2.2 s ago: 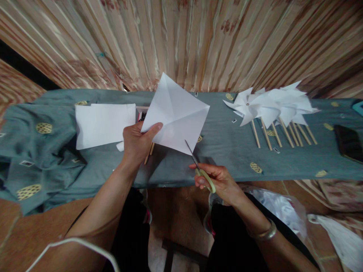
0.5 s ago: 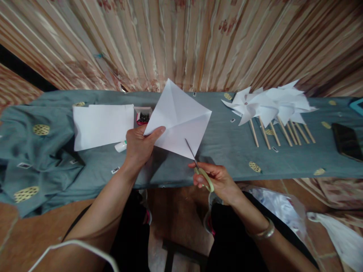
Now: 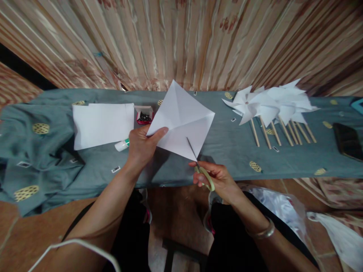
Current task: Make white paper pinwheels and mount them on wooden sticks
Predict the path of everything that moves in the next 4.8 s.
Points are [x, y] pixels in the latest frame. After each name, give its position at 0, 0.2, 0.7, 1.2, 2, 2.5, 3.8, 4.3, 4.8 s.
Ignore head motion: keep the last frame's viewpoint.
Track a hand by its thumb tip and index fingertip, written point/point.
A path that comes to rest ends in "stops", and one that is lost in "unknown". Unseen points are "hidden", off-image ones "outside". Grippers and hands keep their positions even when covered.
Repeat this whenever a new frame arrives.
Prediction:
creased white paper square: [180, 122] [180, 122] [182, 124] [183, 125] [184, 127] [184, 127] [166, 121] [194, 157] [201, 136]
scissors with pale green handles: [199, 165] [199, 165] [200, 165] [200, 165] [200, 165] [200, 165] [227, 166] [234, 141] [236, 134]
left hand: [167, 129]/[165, 131] [167, 129]/[165, 131] [169, 130]/[167, 132] [170, 131]/[168, 131] [170, 132]/[169, 130] [171, 133]/[169, 131] [153, 128]/[149, 134] [183, 156]/[176, 157] [156, 120]/[163, 116]
right hand: [195, 176]/[188, 167] [193, 176]/[188, 167] [196, 177]/[192, 165] [196, 175]/[192, 165] [195, 176]/[191, 166] [196, 175]/[192, 167] [229, 179]/[217, 171] [220, 158]/[225, 140] [220, 145]/[224, 134]

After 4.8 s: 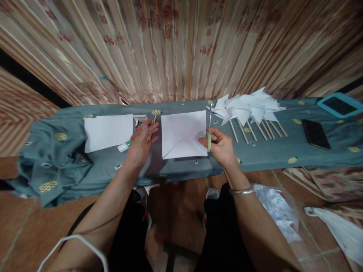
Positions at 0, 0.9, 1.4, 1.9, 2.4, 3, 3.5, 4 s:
creased white paper square: [184, 134] [166, 123] [144, 114] [152, 117] [154, 118] [157, 118] stops
scissors with pale green handles: [209, 131] [193, 133] [173, 166] [171, 163] [172, 162] [174, 161] stops
left hand: [147, 123]/[154, 121] [170, 133]/[165, 128] [152, 125]/[145, 123] [157, 128]/[151, 126] [160, 129]/[154, 126] [162, 134]/[155, 140] [165, 138]/[161, 139] [164, 137]/[161, 138]
right hand: [197, 140]/[203, 132] [181, 138]/[185, 133] [164, 176]/[167, 169] [163, 172]/[164, 168] [163, 170]/[164, 167] [164, 168]/[166, 165] stops

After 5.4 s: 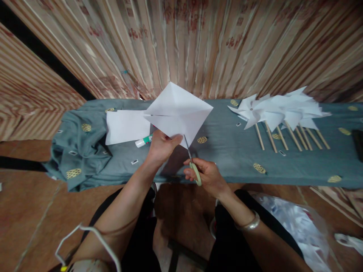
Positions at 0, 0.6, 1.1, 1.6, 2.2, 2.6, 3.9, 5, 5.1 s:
creased white paper square: [178, 115] [182, 117] [181, 117] [184, 119] [186, 121] [187, 121] [189, 124] stops
scissors with pale green handles: [192, 161] [193, 160] [193, 159] [194, 159] [195, 158] [196, 158] stops
left hand: [184, 137]/[179, 136] [185, 140]/[181, 139] [185, 140]/[181, 138] [187, 142]/[183, 140] [189, 143]/[185, 141] [191, 143]/[186, 140] [195, 147]/[188, 142] stops
right hand: [181, 171]/[184, 167] [182, 170]/[184, 165] [182, 170]/[184, 164] [185, 168]/[185, 164] [184, 167]/[187, 163] [185, 167]/[188, 164] [187, 167]/[190, 167] stops

